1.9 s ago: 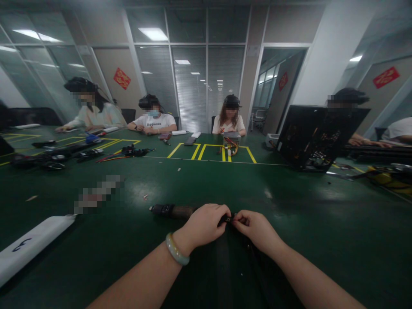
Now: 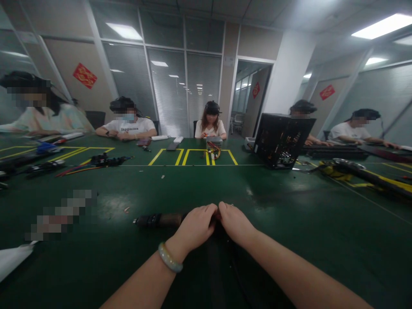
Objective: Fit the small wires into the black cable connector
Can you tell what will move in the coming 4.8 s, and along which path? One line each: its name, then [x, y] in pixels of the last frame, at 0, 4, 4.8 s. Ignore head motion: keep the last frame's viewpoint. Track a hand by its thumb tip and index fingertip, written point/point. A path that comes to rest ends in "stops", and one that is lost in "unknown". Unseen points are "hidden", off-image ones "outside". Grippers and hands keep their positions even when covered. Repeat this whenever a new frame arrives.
black corded electric screwdriver: [182, 221] [211, 248] [209, 241]
left hand: [212, 222]/[216, 217] [237, 280]/[245, 240] [231, 265]/[235, 238]

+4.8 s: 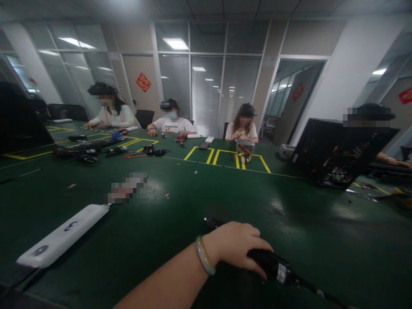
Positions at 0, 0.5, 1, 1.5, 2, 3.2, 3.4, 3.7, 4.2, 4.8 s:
black corded electric screwdriver: [243, 247] [221, 215] stops
small dark insert with metal tip: hidden [258, 239] [258, 239] [253, 232] [266, 225] [263, 228] [263, 230] [260, 220] [259, 224] [256, 223]
left hand: [268, 281]/[273, 253] [243, 227]/[242, 209] [243, 223]/[251, 208] [242, 224]/[251, 211] [240, 225]/[251, 211] [251, 226]/[251, 224] stops

